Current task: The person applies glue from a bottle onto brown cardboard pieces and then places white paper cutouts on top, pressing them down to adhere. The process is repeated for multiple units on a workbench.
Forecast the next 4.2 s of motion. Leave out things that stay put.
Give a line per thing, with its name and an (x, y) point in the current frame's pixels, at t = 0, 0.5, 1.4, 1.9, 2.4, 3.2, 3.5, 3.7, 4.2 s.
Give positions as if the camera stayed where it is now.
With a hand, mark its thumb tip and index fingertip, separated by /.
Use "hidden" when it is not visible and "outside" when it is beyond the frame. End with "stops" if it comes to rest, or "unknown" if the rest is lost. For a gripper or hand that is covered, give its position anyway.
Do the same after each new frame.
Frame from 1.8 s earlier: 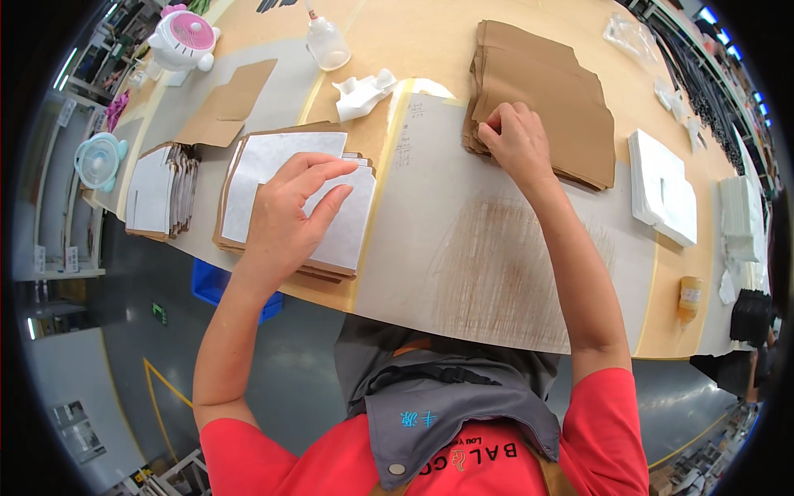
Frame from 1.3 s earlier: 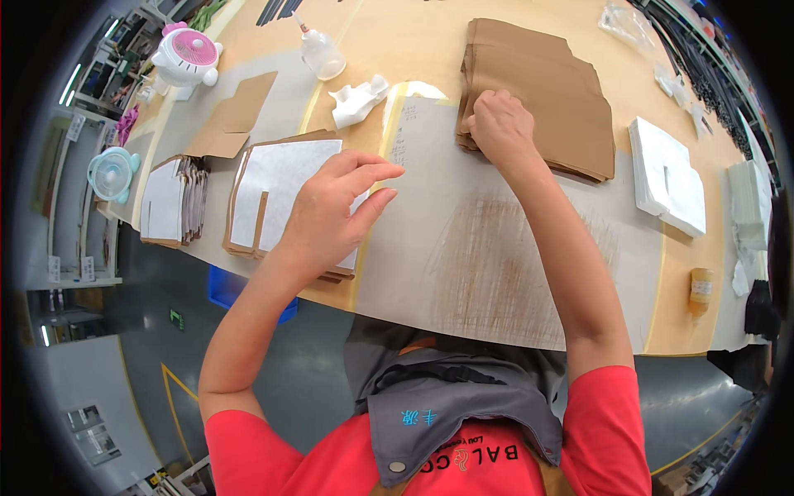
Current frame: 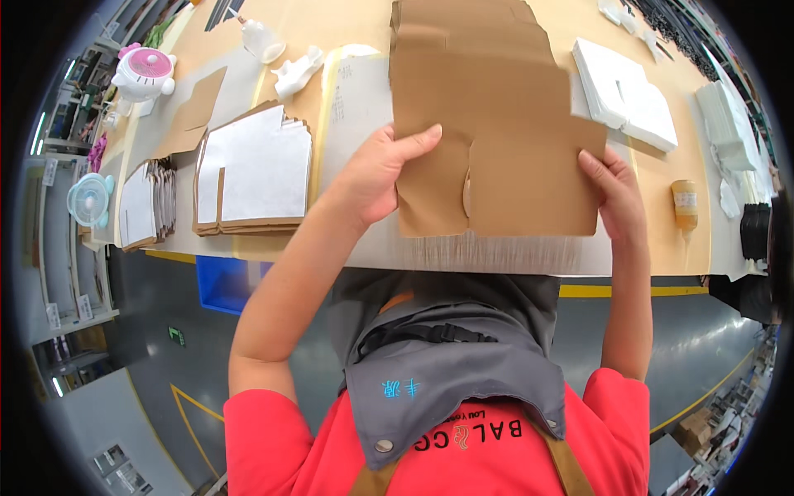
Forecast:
brown notched cardboard piece: (494, 149) (494, 196) (490, 195) stops
amber glue bottle: (685, 203) (685, 203) (685, 203) (685, 203) (685, 203) (690, 201) (701, 204) (678, 174) (467, 36)
crumpled white tissue: (296, 72) (296, 72) (296, 72) (296, 72) (296, 72) (296, 72) (296, 72) (296, 72) (312, 64)
left hand: (438, 129)/(446, 117) (428, 194)/(427, 167) (444, 264)/(467, 236) (453, 296)/(474, 243) (440, 306)/(460, 263) (488, 235)/(495, 184) (481, 242)/(481, 179) (469, 248)/(469, 182) (305, 83)/(303, 72)
right hand: (584, 154)/(570, 142) (563, 197)/(572, 174) (517, 236)/(503, 214) (474, 276)/(465, 214) (486, 292)/(468, 238) (679, 197)/(693, 194) (717, 201)/(705, 186) (697, 187)/(679, 157) (517, 38)/(489, 34)

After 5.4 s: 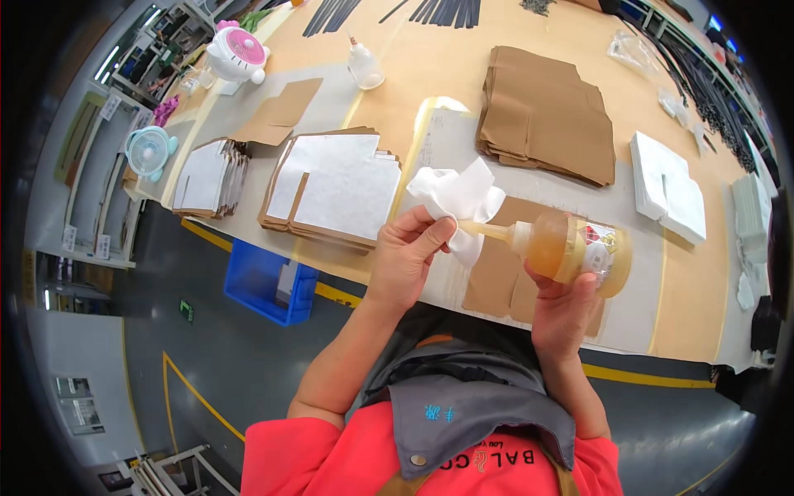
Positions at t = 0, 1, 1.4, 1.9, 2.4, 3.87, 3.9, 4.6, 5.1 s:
amber glue bottle: (571, 250) (617, 240) (616, 231) (595, 214) (530, 208) (595, 252) (599, 253) (636, 265) (642, 291)
crumpled white tissue: (459, 202) (400, 116) stops
left hand: (447, 220)/(451, 211) (464, 141)/(476, 99) outside (534, 311)/(549, 279) (493, 281)/(496, 250) (500, 288)/(499, 261) (500, 289)/(499, 262) (507, 305)/(509, 276) (509, 314)/(513, 284)
right hand: (593, 275)/(580, 227) (642, 256)/(629, 233) (651, 244)/(633, 222) (619, 251)/(630, 211) (521, 288)/(575, 218) (569, 312)/(625, 264) (572, 312)/(628, 265) (625, 300)/(666, 270) (620, 325)/(669, 293)

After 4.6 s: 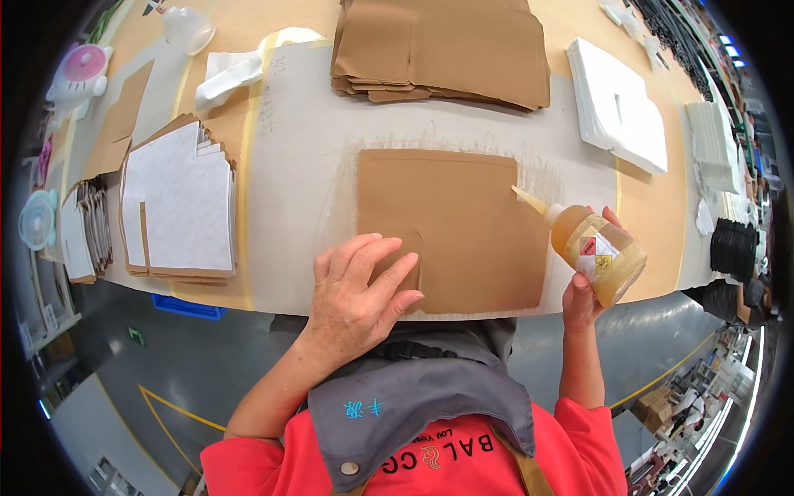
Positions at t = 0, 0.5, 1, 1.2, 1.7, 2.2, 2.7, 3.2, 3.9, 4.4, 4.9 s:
amber glue bottle: (595, 252) (599, 280) (613, 287) (610, 302) (601, 337) (598, 345) (565, 334) (537, 326) (513, 292) (537, 288) (539, 312)
left hand: (415, 296)/(409, 260) (420, 305)/(417, 269) (425, 316)/(424, 282) (429, 324)/(428, 291) (432, 346)/(431, 312) (433, 352)/(433, 320) (421, 356)/(420, 326) (405, 356)/(401, 325) (395, 337)/(394, 307) (398, 336)/(397, 307) (399, 347)/(398, 318)
right hand: (575, 280)/(627, 224) (569, 306)/(631, 255) (600, 308)/(644, 270) (600, 325)/(641, 278) (588, 362)/(630, 319) (598, 367)/(619, 328) (577, 359)/(585, 313) (555, 351)/(557, 295) (471, 343)/(557, 250) (509, 332)/(580, 245) (519, 354)/(578, 263)

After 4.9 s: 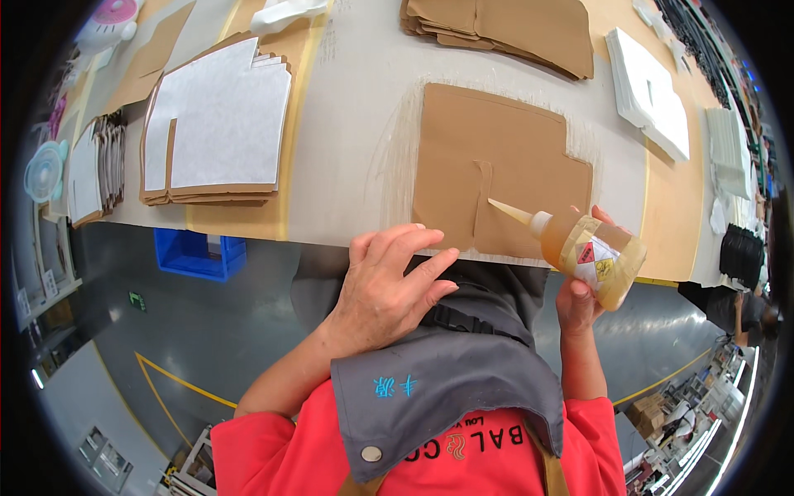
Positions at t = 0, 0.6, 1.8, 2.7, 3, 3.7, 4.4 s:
amber glue bottle: (591, 255) (566, 311) (588, 226) (550, 267) (569, 221) (564, 113) (558, 185)
left hand: (448, 288)/(450, 255) (449, 299)/(452, 267) (443, 286)/(448, 256) (438, 307)/(443, 279) (433, 302)/(437, 276) (432, 272)/(435, 243) (435, 288)/(440, 261)
right hand: (578, 292)/(621, 217) (531, 366)/(603, 288) (591, 254)/(611, 186) (539, 317)/(579, 220) (602, 252)/(582, 189) (575, 112)/(575, 79) (570, 209)/(570, 137)

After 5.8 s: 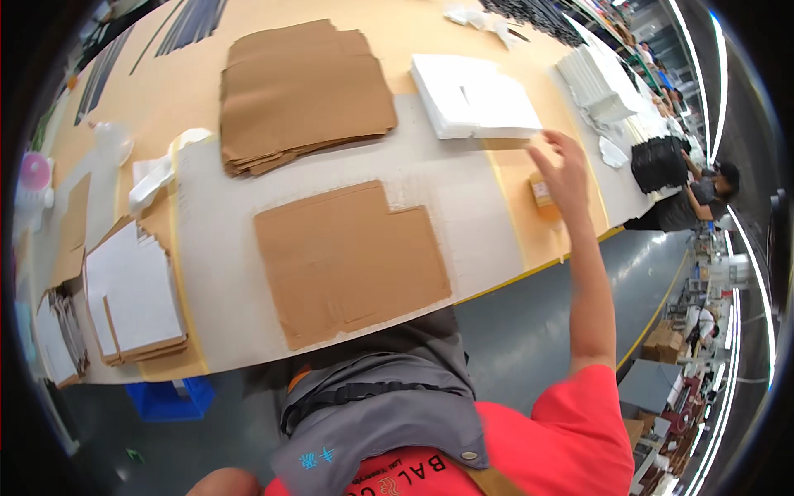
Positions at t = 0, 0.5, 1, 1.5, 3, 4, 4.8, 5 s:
white slotted paper cutout: (478, 94) (481, 93) (476, 88) (512, 80) (335, 277) (355, 270) (354, 259) (354, 260)
right hand: (530, 150)/(545, 133) (468, 126)/(467, 114) (465, 105)/(467, 103) (582, 96)/(575, 89) (426, 319)/(403, 273) (432, 266)/(427, 251) (426, 253)/(424, 238) (426, 254)/(424, 238)

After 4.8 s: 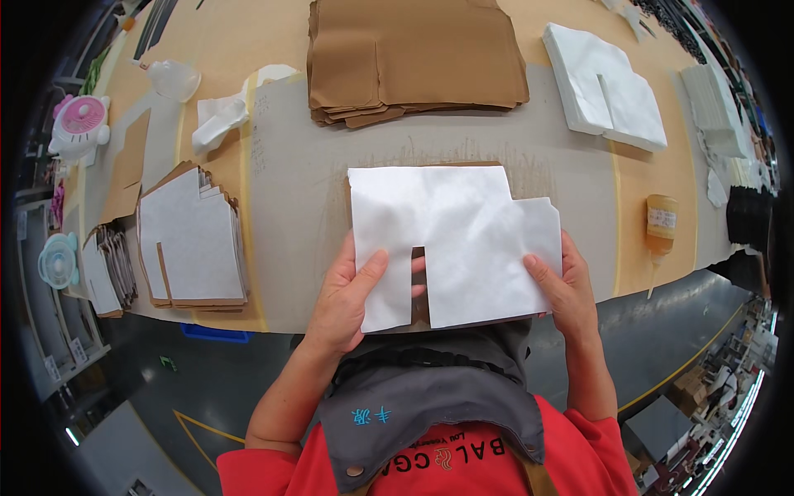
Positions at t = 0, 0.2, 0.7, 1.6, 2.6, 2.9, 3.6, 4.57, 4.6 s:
left hand: (385, 250)/(386, 214) (386, 249)/(387, 215) (385, 251)/(381, 215) (380, 254)/(355, 200) (392, 260)/(378, 217) (392, 260)/(375, 217) (380, 283)/(373, 237) (374, 280)/(371, 240) (373, 278)/(371, 239)

